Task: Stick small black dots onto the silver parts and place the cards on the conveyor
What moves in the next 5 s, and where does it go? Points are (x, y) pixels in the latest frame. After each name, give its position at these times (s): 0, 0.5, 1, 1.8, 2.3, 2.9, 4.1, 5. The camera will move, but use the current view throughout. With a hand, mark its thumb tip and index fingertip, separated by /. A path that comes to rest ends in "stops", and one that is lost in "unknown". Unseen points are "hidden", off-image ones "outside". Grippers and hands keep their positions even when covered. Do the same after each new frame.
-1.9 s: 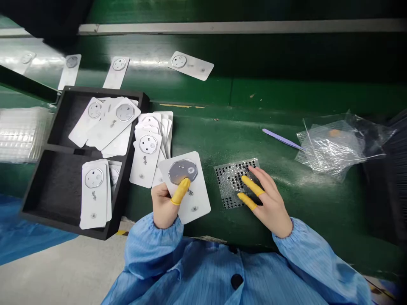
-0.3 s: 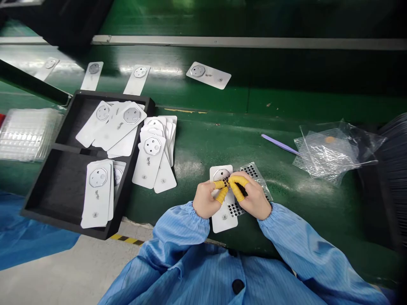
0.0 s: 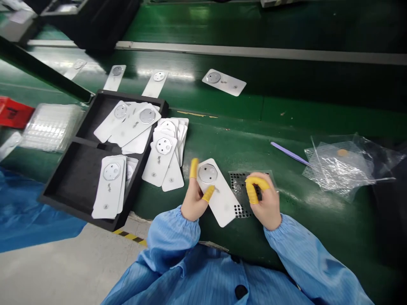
white card with silver disc: (216, 192) (253, 208) (253, 206) (256, 208) (247, 198) (185, 151) (164, 138) (164, 138)
white card with silver disc: (224, 82) (224, 82) (224, 82) (224, 82) (224, 82) (224, 82) (205, 163) (237, 201)
left hand: (220, 186)/(205, 163) (253, 218)/(253, 198) (253, 221)/(253, 201) (251, 222)/(259, 205) (247, 212)/(250, 200) (187, 159)/(181, 145) (206, 158)/(170, 133) (246, 198)/(248, 195)
right hand: (251, 185)/(248, 182) (259, 208)/(257, 195) (259, 214)/(257, 196) (262, 219)/(254, 201) (251, 208)/(248, 184) (242, 194)/(242, 172) (241, 190)/(240, 172) (252, 201)/(244, 193)

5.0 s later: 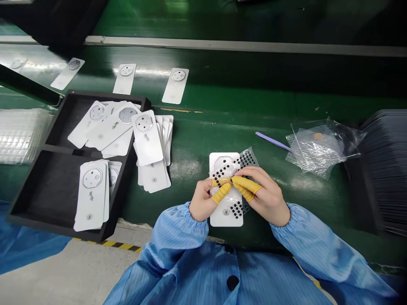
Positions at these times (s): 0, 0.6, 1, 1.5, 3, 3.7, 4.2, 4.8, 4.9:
clear sheet of black dots: (237, 181) (231, 182) (233, 179) (233, 179) (233, 179) (236, 181) (241, 169) (237, 173) (241, 177)
white card with silver disc: (226, 190) (219, 186) (193, 179) (233, 186) (229, 186) (188, 185) (220, 202) (211, 200) (211, 196)
left hand: (234, 187)/(237, 184) (227, 188)/(226, 189) (198, 184)/(168, 157) (233, 201)/(229, 169) (233, 193)/(221, 162) (193, 171)/(187, 159) (229, 185)/(228, 181) (218, 184)/(218, 177) (213, 186)/(208, 167)
right hand: (241, 189)/(232, 182) (233, 183)/(230, 181) (237, 186)/(234, 180) (247, 195)/(237, 191) (238, 198)/(237, 174) (250, 177)/(249, 167) (236, 184)/(229, 177) (232, 176)/(230, 173) (234, 176)/(232, 173)

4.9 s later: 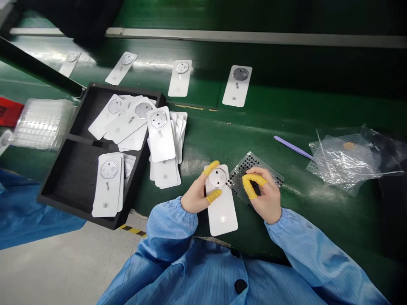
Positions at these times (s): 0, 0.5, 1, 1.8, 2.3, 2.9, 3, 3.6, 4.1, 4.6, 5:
clear sheet of black dots: (252, 177) (252, 177) (252, 177) (252, 177) (252, 177) (252, 177) (252, 177) (258, 181) (271, 185) (261, 183) (257, 178)
white card with silver disc: (221, 200) (248, 203) (247, 205) (246, 207) (163, 139) stops
white card with silver disc: (237, 86) (237, 86) (237, 86) (237, 86) (237, 86) (278, 68) (251, 90) (219, 177) (244, 193) (243, 193) (250, 203)
left hand: (224, 190)/(220, 170) (248, 212)/(249, 189) (246, 207)/(247, 202) (246, 205)/(244, 201) (164, 135)/(147, 116) (173, 164)/(164, 149) (188, 165)/(186, 147) (226, 179)/(223, 167) (251, 190)/(249, 186) (251, 187)/(247, 183) (254, 199)/(250, 194)
right hand: (247, 182)/(245, 178) (256, 208)/(252, 204) (261, 211)/(247, 195) (255, 210)/(243, 187) (262, 158)/(259, 139) (265, 98)/(268, 100) (256, 117)/(256, 116) (264, 173)/(262, 169) (265, 172)/(261, 163) (263, 169)/(261, 153) (252, 192)/(246, 187)

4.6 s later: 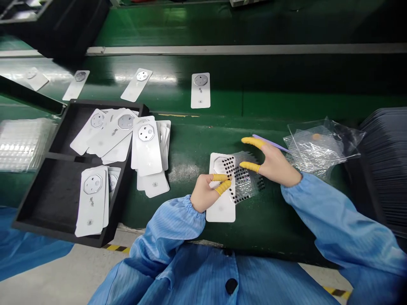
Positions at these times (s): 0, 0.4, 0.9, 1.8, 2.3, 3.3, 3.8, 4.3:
clear sheet of black dots: (242, 178) (237, 174) (240, 175) (241, 167) (241, 167) (241, 167) (241, 167) (237, 178)
white card with silver disc: (221, 188) (224, 195) (221, 192) (210, 194) (210, 189) (207, 181) (209, 192) (188, 190)
left hand: (234, 184)/(232, 180) (236, 194)/(235, 190) (227, 192)/(230, 187) unknown
right hand: (243, 164)/(240, 150) (236, 188)/(229, 183) (238, 188)/(227, 185) (236, 196)/(223, 187) (239, 201)/(226, 190) (236, 201)/(217, 182) (233, 196)/(235, 173) (254, 181)/(255, 170)

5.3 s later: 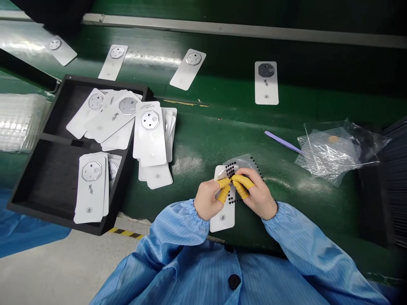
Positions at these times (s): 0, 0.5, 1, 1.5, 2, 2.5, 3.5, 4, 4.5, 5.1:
clear sheet of black dots: (239, 174) (224, 182) (225, 171) (225, 171) (225, 171) (225, 171) (225, 171) (225, 171) (225, 171) (238, 171)
white card with silver disc: (223, 199) (213, 200) (207, 190) (238, 200) (237, 193) (245, 203) (216, 192) (149, 137) (143, 138) (143, 138)
white card with silver disc: (266, 82) (266, 82) (266, 82) (266, 82) (266, 82) (266, 82) (266, 82) (313, 81) (323, 81) (185, 184)
left hand: (227, 188)/(234, 183) (214, 188)/(215, 170) (200, 187)/(188, 161) (235, 207)/(237, 206) (233, 207)/(238, 201) (236, 207)/(243, 194) (204, 170)/(209, 170) (142, 123)/(129, 114) (182, 158)/(174, 140) (195, 173)/(195, 166)
right hand: (238, 185)/(232, 177) (240, 179)/(237, 174) (250, 184)/(248, 174) (257, 205)/(245, 192) (247, 207)/(231, 188) (257, 203)/(257, 183) (231, 182)/(235, 151) (285, 98)/(314, 82) (300, 82)/(302, 74) (248, 173)/(244, 167)

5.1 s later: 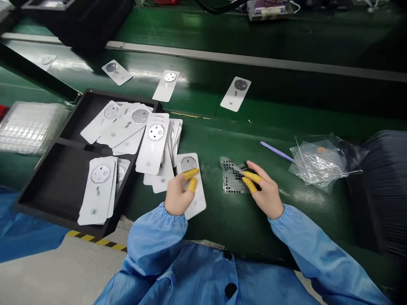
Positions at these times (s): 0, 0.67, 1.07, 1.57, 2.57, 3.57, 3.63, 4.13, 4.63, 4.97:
clear sheet of black dots: (237, 176) (242, 175) (239, 179) (238, 171) (238, 171) (242, 185) (242, 184) (240, 183) (237, 185) (237, 187)
white card with silver disc: (191, 185) (226, 197) (221, 195) (206, 190) (221, 184) (213, 183) (216, 181) (225, 189) (220, 188) (221, 187)
left hand: (198, 178)/(198, 172) (234, 195)/(236, 189) (227, 194)/(232, 190) (216, 201)/(200, 168) (230, 206)/(225, 174) (226, 184)/(218, 176) (230, 183)/(223, 177) (229, 190)/(232, 185) (223, 190)/(225, 188) (222, 190)/(226, 187)
right hand: (246, 180)/(242, 174) (241, 196)/(231, 191) (234, 192)/(228, 185) (237, 188)/(235, 183) (237, 210)/(231, 194) (250, 177)/(251, 159) (251, 176)/(252, 157) (239, 189)/(231, 182) (231, 186)/(226, 181) (231, 184)/(227, 180)

